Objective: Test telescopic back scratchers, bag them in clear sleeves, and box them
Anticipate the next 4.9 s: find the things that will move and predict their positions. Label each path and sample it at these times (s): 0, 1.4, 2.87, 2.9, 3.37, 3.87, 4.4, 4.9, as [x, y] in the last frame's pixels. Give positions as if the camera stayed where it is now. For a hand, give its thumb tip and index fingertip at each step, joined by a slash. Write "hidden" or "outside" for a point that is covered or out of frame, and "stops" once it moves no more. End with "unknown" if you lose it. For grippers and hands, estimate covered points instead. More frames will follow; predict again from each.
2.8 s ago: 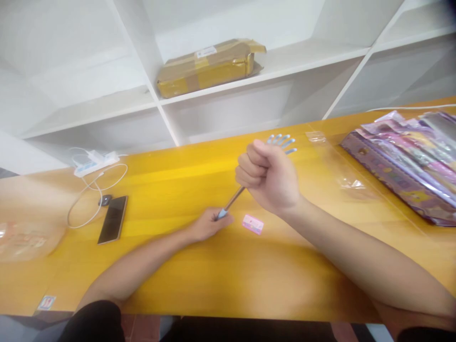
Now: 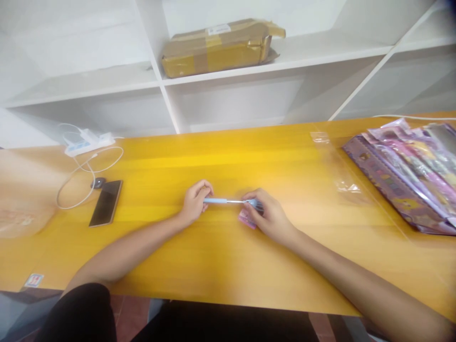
blue telescopic back scratcher: [231, 201] [237, 199] [264, 109] [265, 107] [260, 121] [259, 126] [260, 130] [223, 180]
left hand: [209, 188]/[210, 193] [228, 203]/[228, 199] [129, 121]/[132, 123] [130, 122]/[133, 124] [140, 136]/[142, 138] [136, 137]/[141, 142] [142, 141]/[144, 146] unknown
right hand: [246, 203]/[244, 201] [255, 201]/[245, 196] [414, 84]/[394, 94] [414, 85]/[397, 93] [387, 113]/[378, 109] [378, 121]/[365, 127] [375, 123]/[367, 127] [232, 182]/[233, 186]

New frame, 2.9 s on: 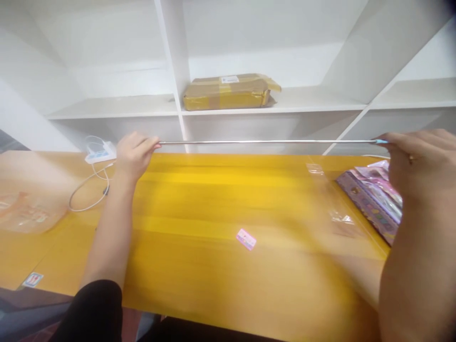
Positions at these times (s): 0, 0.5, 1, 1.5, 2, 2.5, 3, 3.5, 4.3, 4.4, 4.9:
blue telescopic back scratcher: [265, 142] [261, 151] [260, 155] [261, 158] [226, 198] [229, 199] [230, 198] [230, 198] [255, 160] [256, 160] [262, 156]
left hand: [156, 143]/[157, 144] [159, 153]/[160, 155] [155, 153]/[158, 158] [159, 157]/[160, 161] unknown
right hand: [385, 137]/[374, 141] [367, 156]/[360, 151] [362, 161]/[352, 165] [359, 162]/[354, 165] [234, 201]/[235, 205] [237, 198]/[238, 200] [241, 197]/[240, 199] [241, 198]/[241, 200] [362, 160]/[352, 160] [361, 159]/[352, 158] [375, 161]/[364, 155]

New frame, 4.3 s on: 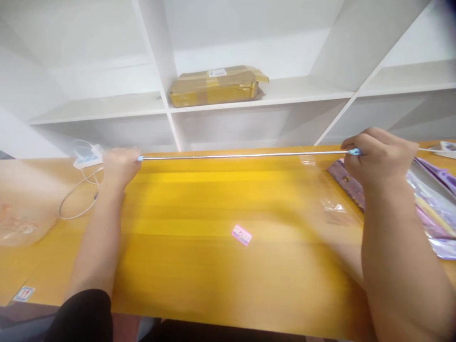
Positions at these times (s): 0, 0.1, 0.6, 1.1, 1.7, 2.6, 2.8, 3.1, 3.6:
blue telescopic back scratcher: [246, 155] [247, 154] [253, 150] [255, 141] [253, 140] [220, 155] stops
left hand: [139, 152]/[133, 164] [139, 151]/[132, 164] [139, 153]/[131, 163] [127, 143]/[119, 155] [146, 150]/[144, 159] [197, 142]/[197, 161] stops
right hand: [351, 148]/[342, 149] [351, 148]/[342, 148] [364, 149]/[353, 143] [354, 134]/[360, 149] [341, 132]/[341, 136] [231, 154]/[232, 159] [231, 154]/[233, 159] [231, 152]/[233, 157] [233, 151]/[235, 156]

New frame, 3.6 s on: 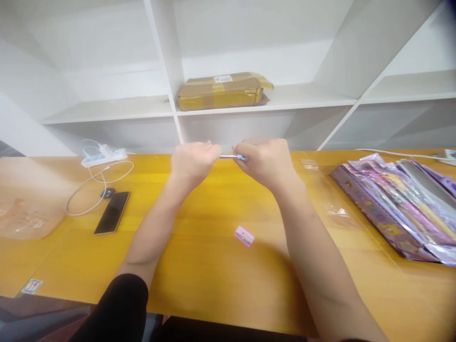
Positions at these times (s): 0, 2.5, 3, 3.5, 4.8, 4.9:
blue telescopic back scratcher: [227, 157] [286, 146] [277, 143] [259, 140] [222, 179] [221, 179]
left hand: [207, 144]/[206, 162] [130, 129]/[122, 142] [127, 138]/[125, 146] [154, 144]/[156, 148] [216, 180]/[217, 182] [216, 180]/[217, 183]

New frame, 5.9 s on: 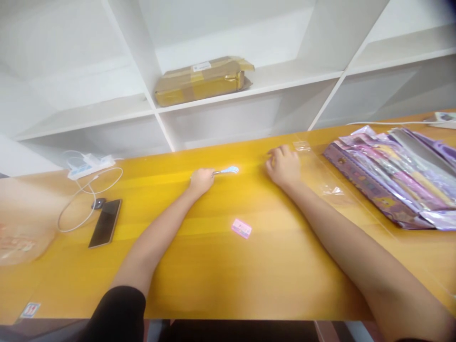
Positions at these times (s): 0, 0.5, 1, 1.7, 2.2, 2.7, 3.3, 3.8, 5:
blue telescopic back scratcher: [217, 172] [222, 171] [242, 175] [279, 163] [257, 171] [253, 173] [268, 162] [267, 171] [263, 174]
clear plastic sleeve: [317, 170] [291, 166] [249, 176] [242, 177] [220, 173] [215, 179] stops
left hand: [210, 175]/[212, 178] [216, 175]/[216, 166] [232, 184]/[238, 167] [223, 175]/[224, 176] [241, 195]/[243, 172] [241, 190]/[242, 175] [233, 179]/[232, 167] [236, 179]/[235, 168] [238, 180]/[237, 167]
right hand: [267, 162]/[267, 154] [268, 165]/[265, 159] [234, 182]/[231, 174] [263, 167]/[275, 168] [248, 183]/[247, 179] [240, 179]/[247, 181] [262, 157]/[273, 174] [258, 171]/[273, 181] [254, 174]/[264, 186]

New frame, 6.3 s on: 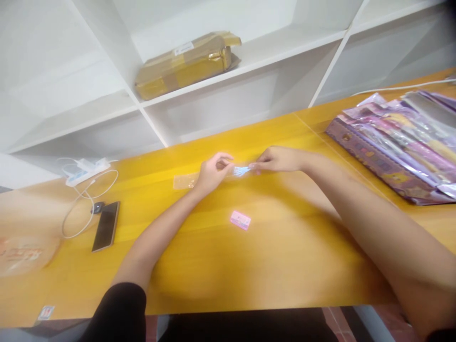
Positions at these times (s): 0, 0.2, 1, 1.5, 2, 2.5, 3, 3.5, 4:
blue telescopic back scratcher: [254, 168] [252, 170] [248, 148] [231, 150] [217, 174] [215, 181] [226, 179] [219, 197] [216, 194]
clear plastic sleeve: [212, 176] [212, 176] [213, 171] [213, 166] [215, 173] [214, 182] [224, 182] [215, 205] [213, 195]
left hand: [232, 165]/[231, 160] [237, 168]/[236, 163] [224, 152]/[215, 154] [222, 147]/[210, 151] [220, 144]/[200, 152] [223, 142]/[209, 147] [222, 141]/[210, 145] [232, 155]/[225, 150] [228, 197]/[228, 176]
right hand: [247, 169]/[260, 175] [244, 171]/[244, 161] [267, 119]/[284, 122] [259, 117]/[275, 119] [235, 157]/[219, 154] [237, 152]/[230, 142] [232, 154]/[239, 158] [230, 155]/[236, 148] [240, 177]/[246, 177]

